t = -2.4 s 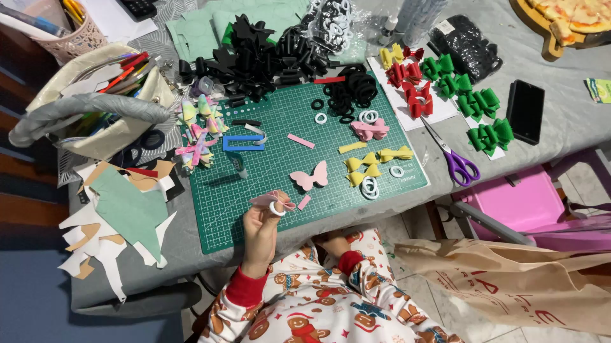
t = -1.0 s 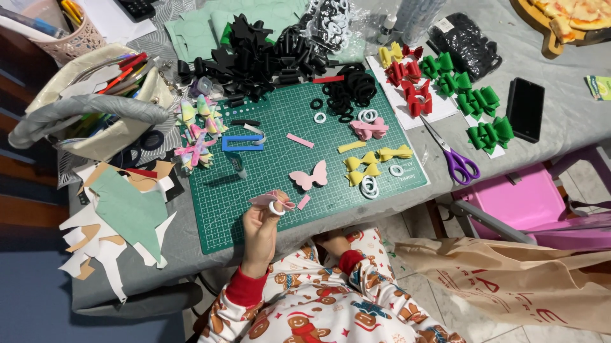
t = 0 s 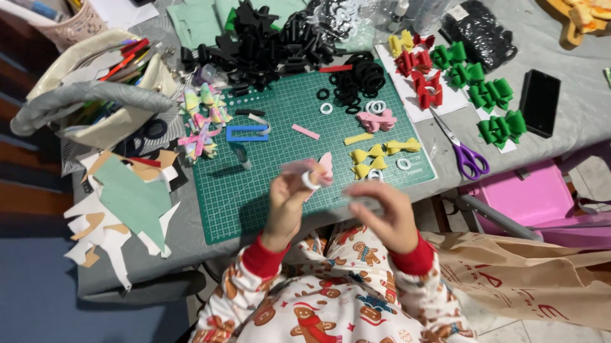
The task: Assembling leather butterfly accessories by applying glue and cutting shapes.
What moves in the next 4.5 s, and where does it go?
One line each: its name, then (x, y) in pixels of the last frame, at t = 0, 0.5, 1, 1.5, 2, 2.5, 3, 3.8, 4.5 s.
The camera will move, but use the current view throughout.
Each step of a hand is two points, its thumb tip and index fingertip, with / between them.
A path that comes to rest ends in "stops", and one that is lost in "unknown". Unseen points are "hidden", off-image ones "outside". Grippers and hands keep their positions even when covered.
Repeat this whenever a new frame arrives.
pink butterfly bow with white hair tie: (307, 173) (321, 164) (324, 166) (322, 172) (326, 184) (327, 198) (336, 160) (334, 159) (455, 95)
left hand: (314, 185)/(317, 170) (330, 175)/(330, 164) (334, 174)/(338, 161) (330, 179)/(334, 166) (337, 190)/(338, 180) (335, 204)/(337, 195) (300, 157)/(313, 137) (319, 164)/(322, 150) (277, 227)/(278, 218)
right hand: (350, 213)/(346, 198) (339, 176)/(347, 165) (342, 175)/(349, 166) (362, 180)/(334, 163) (353, 175)/(323, 178) (351, 185)/(326, 176) (353, 170)/(363, 143) (352, 166)/(355, 153) (454, 99)/(470, 95)

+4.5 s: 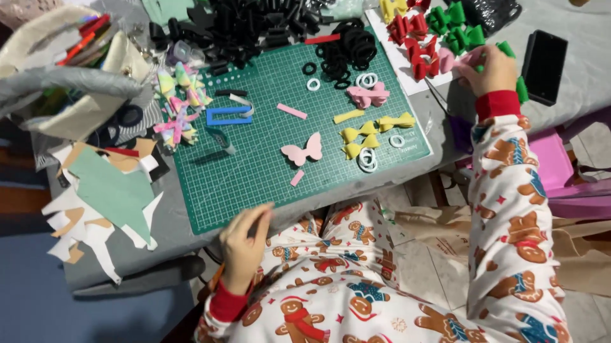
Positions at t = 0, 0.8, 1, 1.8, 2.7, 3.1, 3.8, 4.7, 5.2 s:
flat pink leather butterfly cutout: (303, 151) (280, 154) (265, 173) stops
teal glue tube: (222, 140) (222, 140) (222, 140) (224, 129) (317, 123) (313, 128) (294, 145) (286, 150) (285, 151)
left hand: (267, 212)/(268, 204) (281, 163)/(276, 153) (266, 182)/(260, 171) (241, 139)/(226, 132) (254, 178)/(241, 163) (261, 204)/(257, 197) (309, 210)/(268, 174) (314, 209)/(275, 170) unknown
right hand: (457, 65)/(475, 61) (311, 177)/(307, 165) (312, 190)/(297, 180) (226, 133)/(228, 121) (337, 114)/(330, 115) (331, 119)/(322, 115) (300, 141)/(295, 139) (288, 150)/(290, 151) (286, 151)/(290, 150)

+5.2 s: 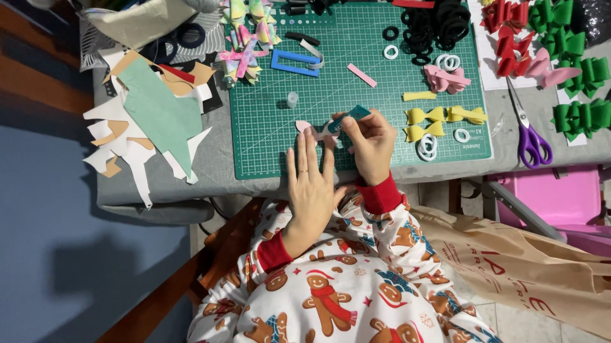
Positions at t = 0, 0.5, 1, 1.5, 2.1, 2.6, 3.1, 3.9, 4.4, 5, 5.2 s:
teal glue tube: (347, 119) (346, 120) (347, 121) (348, 122) (349, 124) (335, 85) (301, 78) stops
white elastic hair tie: (390, 52) (390, 52) (390, 52) (390, 52) (390, 52) (390, 52) (390, 52) (389, 46) (408, 78) (355, 136) (349, 138)
right hand: (346, 119)/(348, 119) (347, 121)/(348, 121) (347, 121)/(348, 121) (348, 122)/(349, 122) (349, 125)/(355, 125) (337, 88)/(339, 77) (304, 85)/(305, 71) (394, 40)/(395, 40) (395, 72)/(399, 65) (362, 139)/(370, 133) (353, 151)/(361, 145)

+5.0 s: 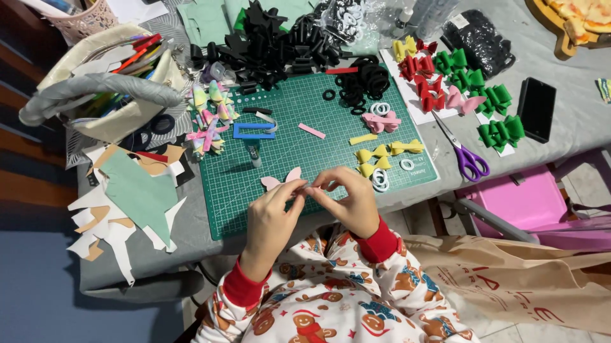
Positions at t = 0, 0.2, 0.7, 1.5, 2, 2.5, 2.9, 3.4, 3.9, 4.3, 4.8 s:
white elastic hair tie: (308, 189) (303, 191) (310, 193) (303, 191) (302, 191) (299, 190) (300, 190) (291, 184) (286, 179) (282, 185) (281, 189)
left hand: (304, 193)/(302, 180) (298, 196)/(299, 181) (297, 193)/(300, 182) (297, 192)/(295, 176) (295, 191)/(293, 182) (293, 191)/(291, 181) (296, 190)/(288, 182) (292, 182)/(284, 177) (282, 181)/(278, 172) (276, 187)/(273, 182) (277, 191)/(274, 188)
right hand: (311, 190)/(316, 183) (306, 201)/(311, 195) (309, 199)/(315, 186) (307, 193)/(313, 183) (306, 191)/(311, 181) (304, 191)/(308, 183) (303, 190)/(309, 180) (297, 188)/(302, 177) (290, 180)/(295, 172) (289, 184)/(295, 176) (286, 189)/(291, 179)

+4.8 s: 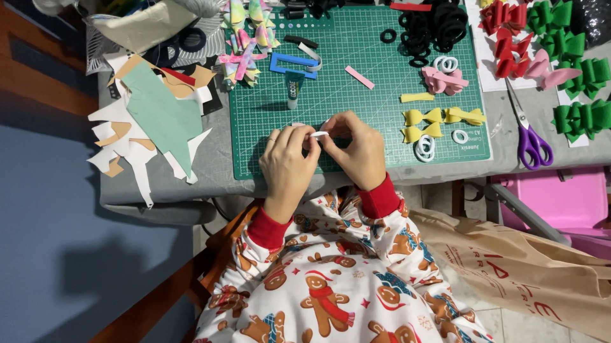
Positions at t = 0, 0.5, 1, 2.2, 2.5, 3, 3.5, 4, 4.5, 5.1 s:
left hand: (312, 135)/(309, 132) (309, 139)/(308, 135) (309, 146)/(312, 137) (311, 164)/(309, 133) stops
right hand: (322, 135)/(331, 126) (318, 135)/(328, 127) (317, 135)/(326, 122) (337, 217)/(340, 208) (335, 202)/(337, 199) (332, 202)/(335, 199) (331, 199)/(332, 194) (330, 198)/(333, 192) stops

